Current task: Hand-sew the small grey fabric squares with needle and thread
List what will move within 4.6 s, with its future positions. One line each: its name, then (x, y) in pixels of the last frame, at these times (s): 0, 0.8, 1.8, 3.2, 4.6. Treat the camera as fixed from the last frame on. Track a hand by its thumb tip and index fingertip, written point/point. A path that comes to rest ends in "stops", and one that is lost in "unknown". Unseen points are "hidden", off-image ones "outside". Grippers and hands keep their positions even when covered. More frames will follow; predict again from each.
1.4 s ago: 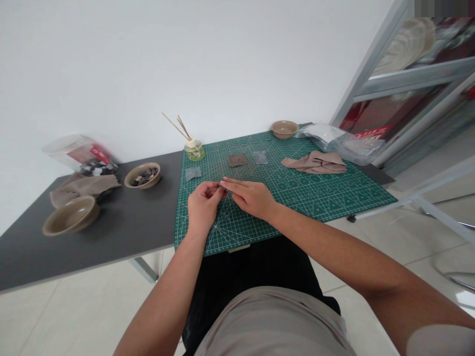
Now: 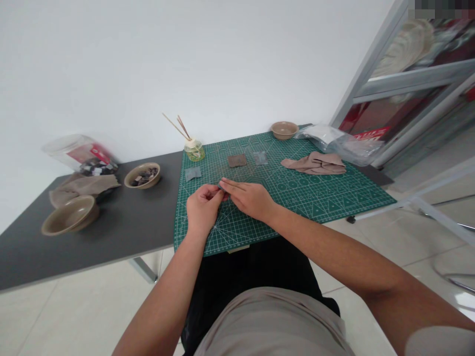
small grey fabric square: (222, 188) (222, 187) (222, 187) (235, 177) (228, 186)
left hand: (223, 190)/(222, 191) (224, 189)/(220, 191) (224, 189)/(220, 190) (226, 188)/(220, 189) (227, 191)/(223, 182)
right hand: (231, 193)/(218, 184) (232, 192)/(218, 181) (233, 193)/(218, 186) (240, 177)/(230, 170) (230, 189)/(222, 185)

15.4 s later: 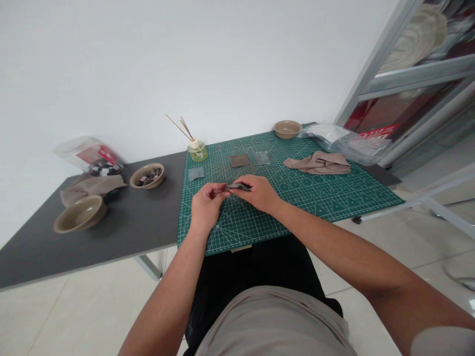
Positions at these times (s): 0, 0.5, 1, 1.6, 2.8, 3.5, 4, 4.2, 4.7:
small grey fabric square: (232, 187) (231, 186) (231, 186) (231, 186) (232, 185) (226, 192) (219, 189) (221, 192) (223, 193)
left hand: (229, 192)/(226, 186) (229, 192)/(226, 187) (229, 193)/(226, 187) (229, 192)/(226, 187) (229, 193)/(227, 187) (212, 186)/(205, 178) (219, 195)/(222, 190) (221, 194)/(224, 185) (221, 195)/(225, 192)
right hand: (230, 191)/(231, 189) (231, 191)/(232, 190) (230, 191)/(231, 189) (230, 191)/(231, 189) (232, 190)/(232, 190) (229, 193)/(230, 180) (217, 193)/(220, 188) (221, 188)/(220, 185) (228, 196)/(227, 195)

